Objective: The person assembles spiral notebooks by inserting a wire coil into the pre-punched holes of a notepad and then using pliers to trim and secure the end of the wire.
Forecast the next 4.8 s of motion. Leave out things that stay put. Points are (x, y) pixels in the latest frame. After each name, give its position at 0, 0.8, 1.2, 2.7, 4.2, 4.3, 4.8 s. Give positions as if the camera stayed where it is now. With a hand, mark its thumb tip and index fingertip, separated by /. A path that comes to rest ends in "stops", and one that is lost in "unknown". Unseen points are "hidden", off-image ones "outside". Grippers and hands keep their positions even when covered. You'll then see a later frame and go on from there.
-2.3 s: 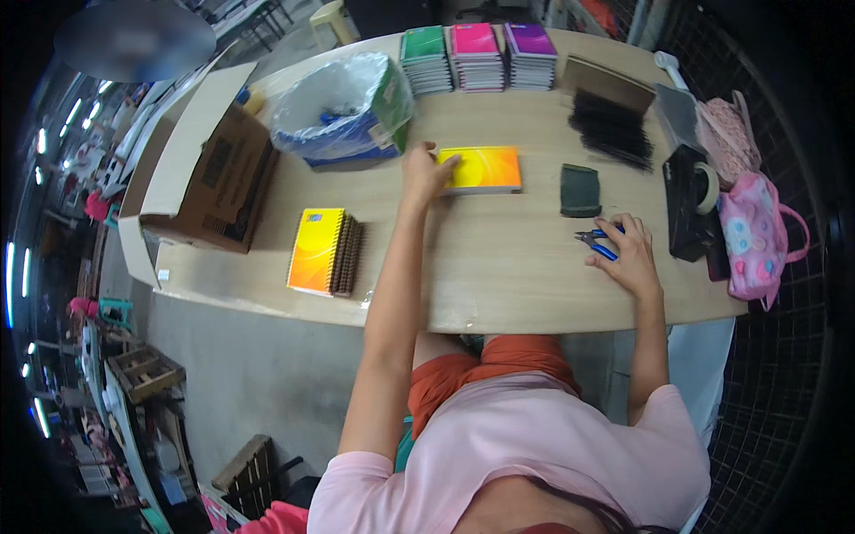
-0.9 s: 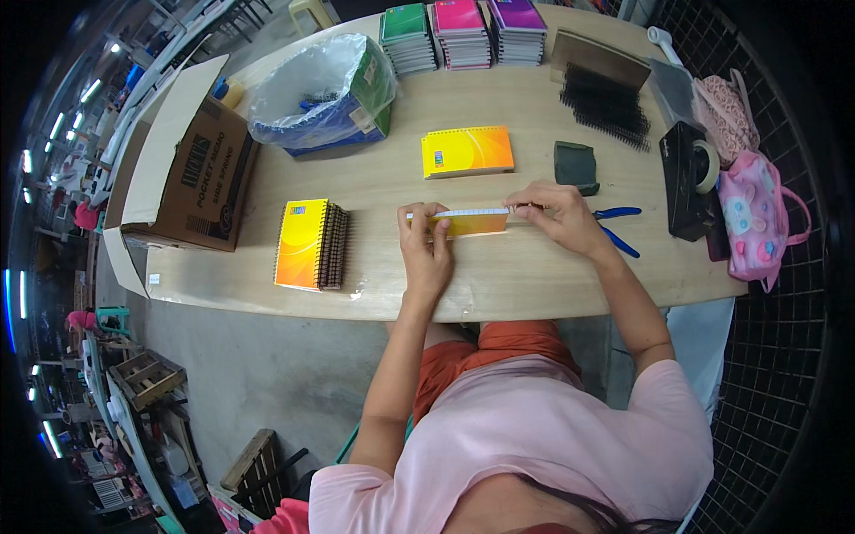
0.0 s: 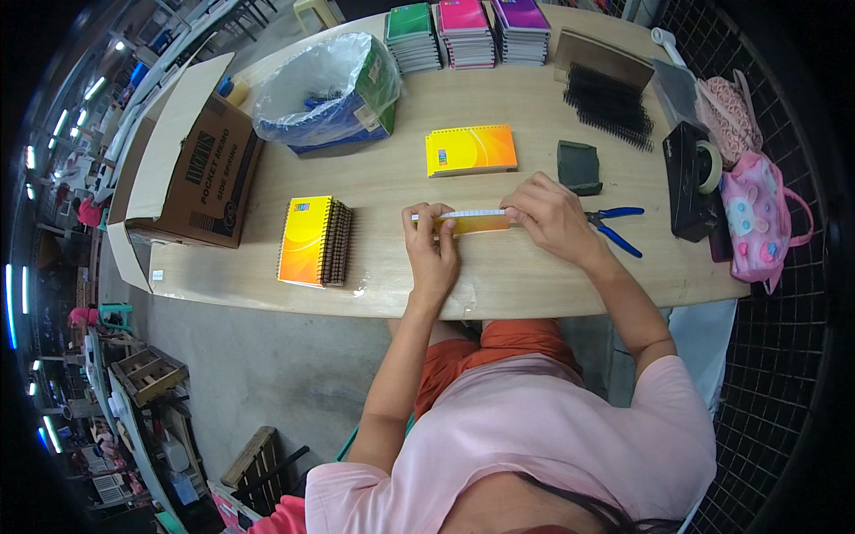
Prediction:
yellow-orange notepad: (468, 222) (472, 227) (478, 229) (484, 228) (491, 230) (486, 229) (479, 260)
black wire coil: (550, 215) (549, 229) (548, 239) (509, 213) (499, 208) (493, 205) (491, 240)
blue-handled pliers: (608, 224) (608, 224) (608, 224) (608, 224) (600, 224) (605, 227) (489, 215)
dark green rubber pad: (578, 167) (573, 164) (527, 197) (480, 190) (465, 211) stops
left hand: (448, 219)/(446, 212) (473, 228)/(453, 218) (481, 229)/(457, 217) (448, 223)/(440, 209) (454, 219)/(449, 208) (451, 216)/(446, 199) (448, 236)/(417, 189)
right hand: (508, 219)/(509, 205) (581, 193)/(562, 156) (540, 209)/(523, 199) (497, 185)/(489, 192) (604, 238)/(603, 200) (612, 238)/(613, 205) (508, 218)/(495, 186)

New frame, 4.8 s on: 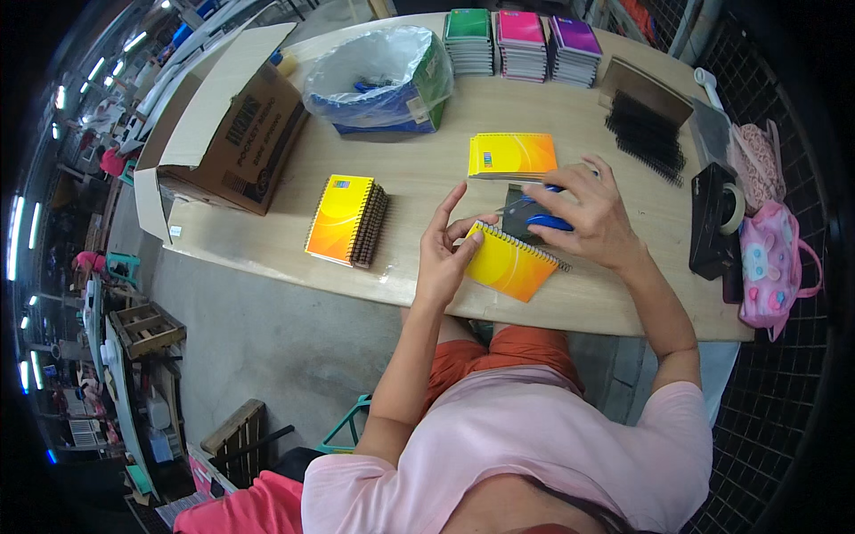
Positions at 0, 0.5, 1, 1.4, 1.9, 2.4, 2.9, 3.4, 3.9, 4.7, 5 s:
yellow-orange notepad: (509, 263) (506, 273) (504, 250) (520, 250) (487, 271) (498, 276) (501, 279) (498, 282) (502, 268) (340, 106) (330, 192)
black wire coil: (524, 246) (522, 255) (511, 228) (551, 245) (506, 261) (509, 265) (513, 268) (511, 268) (513, 251) (339, 74) (302, 197)
blue-handled pliers: (542, 214) (536, 217) (573, 188) (566, 231) (554, 227) (520, 223) (523, 229) (513, 227) (533, 220) (628, 200) (619, 204)
left hand: (484, 235)/(460, 185) (482, 238)/(454, 193) (470, 233)/(434, 191) (534, 281)/(539, 252) (478, 230)/(477, 210) (479, 243)/(481, 214) (485, 249)/(482, 218) (481, 246)/(473, 218) (478, 233)/(467, 206) (297, 75)/(311, 71) (306, 152)/(298, 127)
right hand: (545, 226)/(539, 194) (527, 232)/(510, 206) (564, 202)/(561, 183) (537, 249)/(548, 224) (546, 233)/(555, 197) (529, 230)/(523, 200) (528, 235)/(527, 214) (527, 230)/(511, 200) (528, 248)/(523, 213) (614, 204)/(616, 192) (607, 210)/(611, 193)

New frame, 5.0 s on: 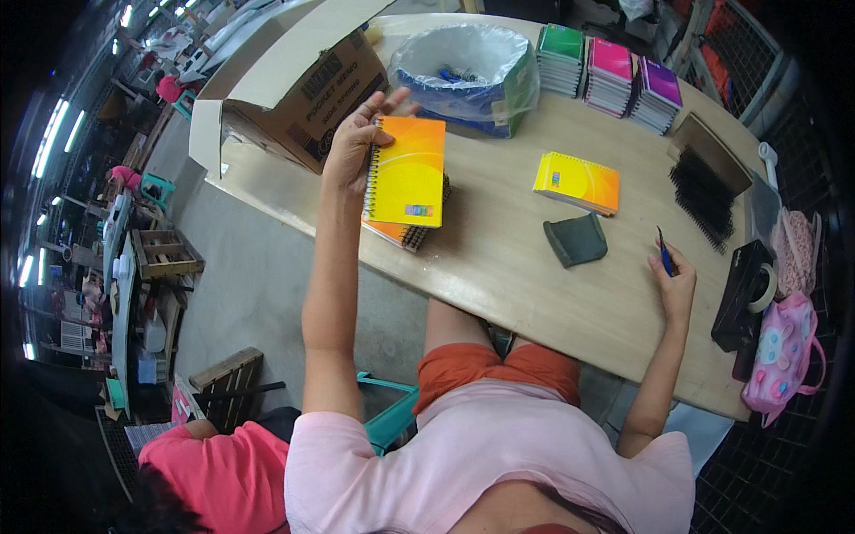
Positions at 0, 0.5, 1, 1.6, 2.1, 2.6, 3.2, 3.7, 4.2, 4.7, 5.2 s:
yellow-orange notepad: (406, 171) (398, 193) stops
yellow-orange notepad: (578, 180) (578, 180) (578, 180) (578, 180) (562, 166) (540, 244) (541, 249) (541, 248) (543, 249) (540, 250) (543, 262)
black wire coil: (373, 168) (370, 182) stops
black wire coil: hidden hidden hidden hidden hidden (692, 217) (617, 265) (614, 266) (612, 270) (606, 274) (609, 285)
blue-handled pliers: (665, 255) (664, 254) (667, 256) (673, 271) stops
dark green rubber pad: (576, 240) (576, 240) (576, 240) (578, 236) (647, 265) (647, 265) (647, 265) (647, 265) (647, 265) (647, 265) (640, 257)
left hand: (385, 124)/(382, 98) (406, 150)/(412, 135) (404, 157)/(411, 136) (540, 156)/(526, 130) (540, 158)/(530, 142) (516, 240)/(523, 230) (529, 238)/(528, 233) (531, 239)/(527, 235) (529, 240)/(529, 235) (528, 243)/(528, 238) (538, 259)/(528, 238)
right hand: (651, 257)/(659, 242) (650, 257)/(658, 241) (654, 261)/(671, 246) (556, 258)/(594, 218) (691, 218)/(697, 208) (677, 217)/(675, 201) (605, 263)/(600, 253) (589, 267)/(592, 247) (584, 264)/(591, 251) (582, 263)/(582, 245) (622, 277)/(614, 247)

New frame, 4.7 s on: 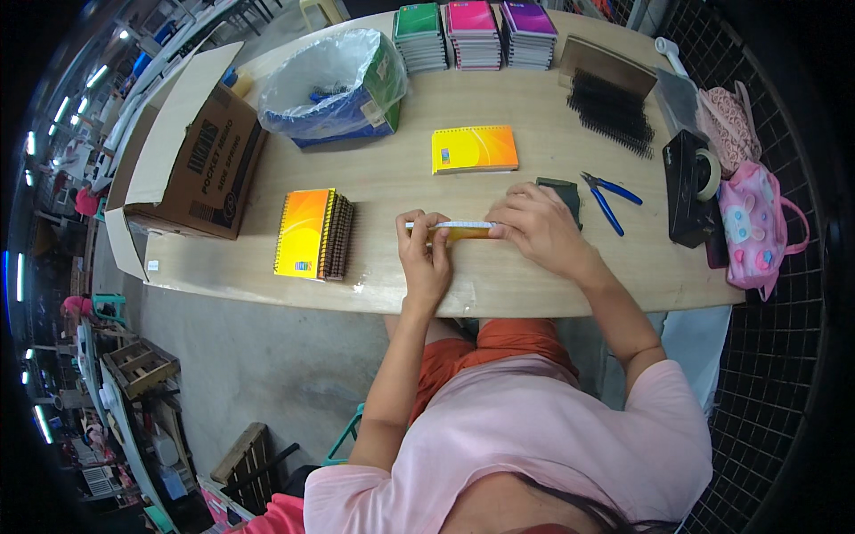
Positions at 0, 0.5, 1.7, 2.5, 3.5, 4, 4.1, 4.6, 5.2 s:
yellow-orange notepad: (457, 230) (465, 240) (481, 244) (485, 235) (505, 229) (501, 228) (497, 224) (508, 231) (497, 234)
black wire coil: (532, 227) (541, 235) (558, 266) (556, 264) hidden hidden hidden (570, 236) (561, 240)
dark green rubber pad: (558, 200) (551, 199) (534, 232) (530, 226) (550, 190) (550, 190) (550, 190) (571, 193) (541, 187)
left hand: (443, 227)/(441, 223) (460, 238)/(442, 223) (491, 244)/(454, 224) (495, 240)/(461, 221) (516, 223)/(486, 211) (517, 228)/(491, 214) (512, 227)/(488, 214) (509, 230)/(486, 215) (497, 235)/(473, 218)
right hand: (503, 226)/(496, 209) (549, 224)/(531, 197) (535, 225)/(532, 223) (526, 220)/(525, 220) (532, 214)/(542, 204) (527, 220)/(530, 206) (526, 223)/(527, 209) (592, 219)/(581, 169) (551, 218)/(531, 180)

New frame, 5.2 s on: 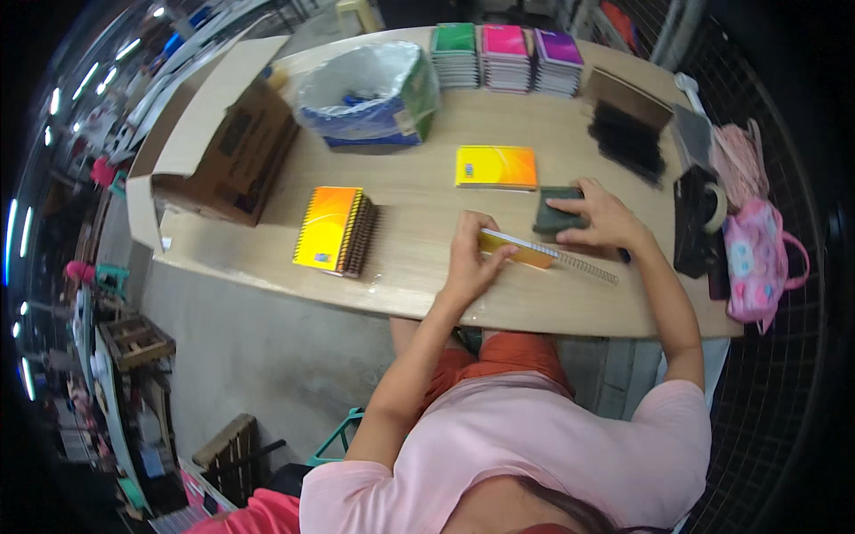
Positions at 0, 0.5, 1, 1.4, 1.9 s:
black wire coil: (574, 262) (570, 263) (550, 254) (532, 264) (529, 244)
dark green rubber pad: (561, 210) (550, 227) (535, 214) (516, 235) (530, 216)
left hand: (515, 250)/(495, 231) (517, 250)/(496, 232) (493, 239)/(479, 218) (486, 237)/(481, 226) (482, 239)/(463, 206)
right hand: (567, 239)/(553, 202) (549, 243)/(540, 231) (535, 224)/(535, 219) (523, 235)/(527, 229) (571, 230)/(577, 184)

